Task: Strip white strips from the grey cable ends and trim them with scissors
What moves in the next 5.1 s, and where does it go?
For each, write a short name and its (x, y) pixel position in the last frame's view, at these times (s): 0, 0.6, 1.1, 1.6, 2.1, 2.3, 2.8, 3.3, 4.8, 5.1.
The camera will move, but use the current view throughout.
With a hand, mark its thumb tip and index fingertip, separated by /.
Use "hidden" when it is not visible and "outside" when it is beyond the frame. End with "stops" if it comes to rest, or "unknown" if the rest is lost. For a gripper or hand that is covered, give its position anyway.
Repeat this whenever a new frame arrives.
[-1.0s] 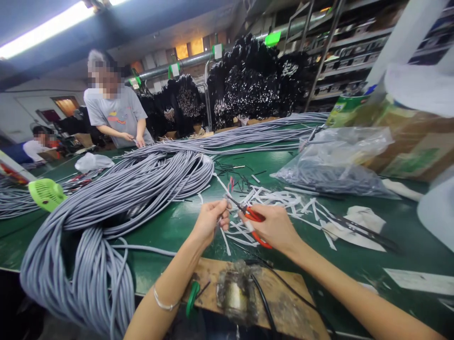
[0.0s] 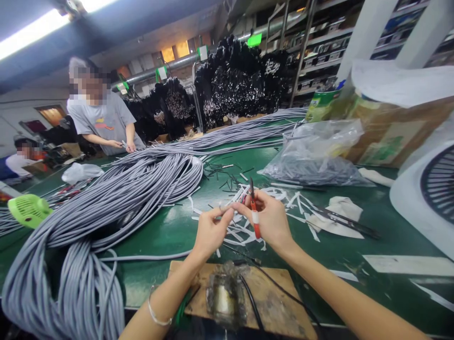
red-handled scissors: (254, 210) (251, 209) (252, 207) (241, 219) (249, 213) (246, 214) (245, 213) (243, 217) (258, 226) (280, 240)
grey cable: (226, 212) (222, 208) (219, 211) (212, 212) (203, 209) (205, 207) (208, 206) (207, 211) hidden hidden
left hand: (234, 209)/(232, 215) (225, 202)/(230, 206) (223, 210)/(218, 206) (221, 210)/(207, 218) (209, 199)/(212, 196) (215, 204)/(215, 199) (217, 201)/(213, 202) (214, 210)/(212, 218) unknown
right hand: (230, 203)/(248, 208) (229, 207)/(246, 211) (228, 207)/(239, 213) (226, 217)/(242, 224) (237, 208)/(252, 220) (236, 209)/(253, 221) (231, 210)/(248, 223) (227, 215)/(244, 225) (246, 224)/(258, 230) (261, 221)/(277, 226)

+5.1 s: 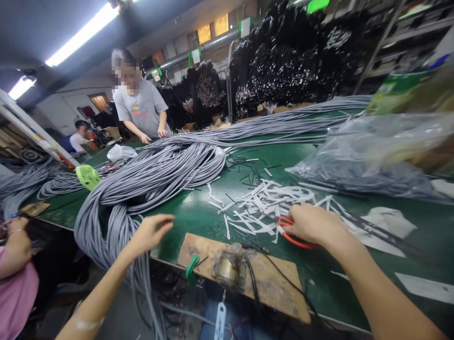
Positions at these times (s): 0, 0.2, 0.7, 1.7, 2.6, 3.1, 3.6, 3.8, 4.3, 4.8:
red-handled scissors: (289, 229) (295, 227) (311, 222) stops
grey cable: hidden (180, 193) (207, 163) (257, 202) (256, 201) (249, 194) (253, 199) stops
thin dark pick tool: hidden hidden hidden (322, 190) (301, 194) (277, 206) (278, 208) (272, 212) (279, 210) (282, 207)
left hand: (172, 224)/(176, 221) (181, 199)/(181, 199) (210, 167)/(211, 169) (259, 201)/(264, 204) (258, 201)/(265, 202) (251, 195)/(258, 188) (256, 198)/(261, 194) (253, 198)/(260, 195) (252, 197)/(255, 195) (254, 199)/(260, 196)
right hand: (277, 215)/(293, 222) (270, 234)/(265, 236) (260, 229)/(248, 229) (292, 174)/(288, 185) (267, 185)/(266, 197) (262, 195)/(266, 212) (260, 195)/(260, 213) (260, 199)/(256, 207) (265, 197)/(264, 208) (263, 195)/(263, 213)

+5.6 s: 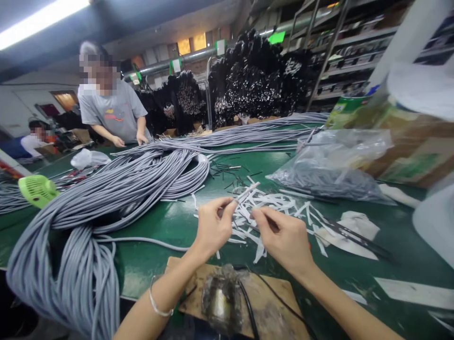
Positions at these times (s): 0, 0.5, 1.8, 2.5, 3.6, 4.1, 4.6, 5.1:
grey cable: (233, 204) (239, 207) (240, 208) (240, 211) (234, 213) (237, 206) (238, 208) (241, 205)
left hand: (234, 201)/(239, 204) (241, 207)/(246, 210) (241, 210)/(246, 212) (243, 210)/(249, 219) (233, 203)/(236, 210) (245, 203)/(239, 214) (243, 202)/(236, 213) (246, 205)/(240, 214)
right hand: (253, 210)/(253, 224) (251, 209)/(252, 225) (258, 210)/(257, 221) (253, 216)/(250, 226) (241, 228)/(240, 239) (251, 208)/(249, 216) (246, 218)/(245, 231) (245, 205)/(247, 205)

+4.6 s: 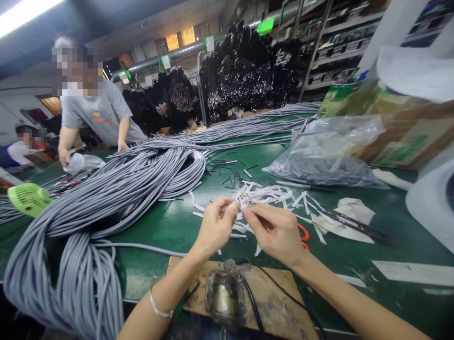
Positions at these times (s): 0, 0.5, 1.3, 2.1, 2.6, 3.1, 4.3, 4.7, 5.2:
grey cable: (235, 204) (238, 201) (237, 203) (239, 207) (225, 199) (235, 207) (242, 208) stops
thin dark pick tool: (264, 222) (263, 209) (265, 216) (269, 216) (263, 216) (262, 219) (264, 206) (268, 197) (263, 197)
left hand: (240, 198)/(233, 209) (242, 200)/(237, 209) (243, 202)/(238, 206) (242, 208)/(242, 210) (229, 197)/(228, 198) (235, 205)/(237, 209) (248, 207)/(234, 207) (250, 208)/(241, 203) (250, 210)/(245, 210)
right hand: (243, 213)/(243, 227) (242, 201)/(243, 200) (247, 203)/(246, 219) (252, 202)/(251, 220) (248, 208)/(251, 219) (248, 206)/(257, 223) (249, 208)/(244, 206) (248, 201)/(251, 204) (245, 199)/(251, 207)

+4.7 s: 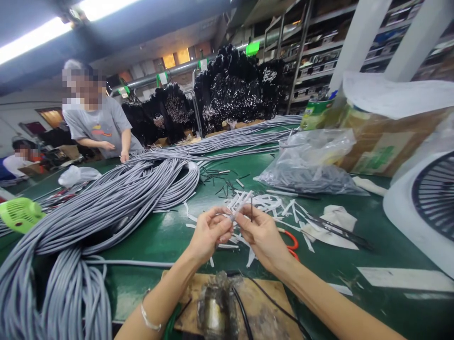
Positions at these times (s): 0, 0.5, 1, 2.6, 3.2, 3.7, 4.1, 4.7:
grey cable: (230, 217) (231, 217) (230, 224) hidden (215, 238) (226, 215) (230, 215) (231, 218)
thin dark pick tool: (252, 209) (249, 208) (264, 205) hidden hidden (246, 224) (264, 216) hidden
left hand: (235, 219)/(230, 215) (235, 221)/(233, 221) (233, 224)/(216, 229) unknown
right hand: (233, 213)/(238, 215) (232, 211)/(240, 218) (240, 204)/(245, 209) unknown

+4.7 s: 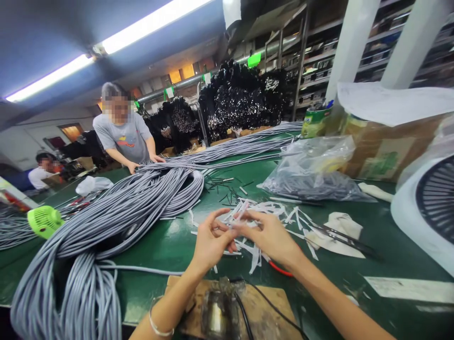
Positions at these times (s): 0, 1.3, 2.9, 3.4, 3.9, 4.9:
left hand: (242, 229)/(231, 211) (239, 227)/(240, 228) (228, 221)/(234, 229) (233, 224)/(240, 225) (232, 221)/(239, 236) (225, 222)/(233, 228)
right hand: (238, 214)/(242, 224) (241, 216)/(239, 218) (235, 224)/(246, 250) (238, 222)/(247, 247) (257, 199)/(256, 206) (246, 217)/(249, 226)

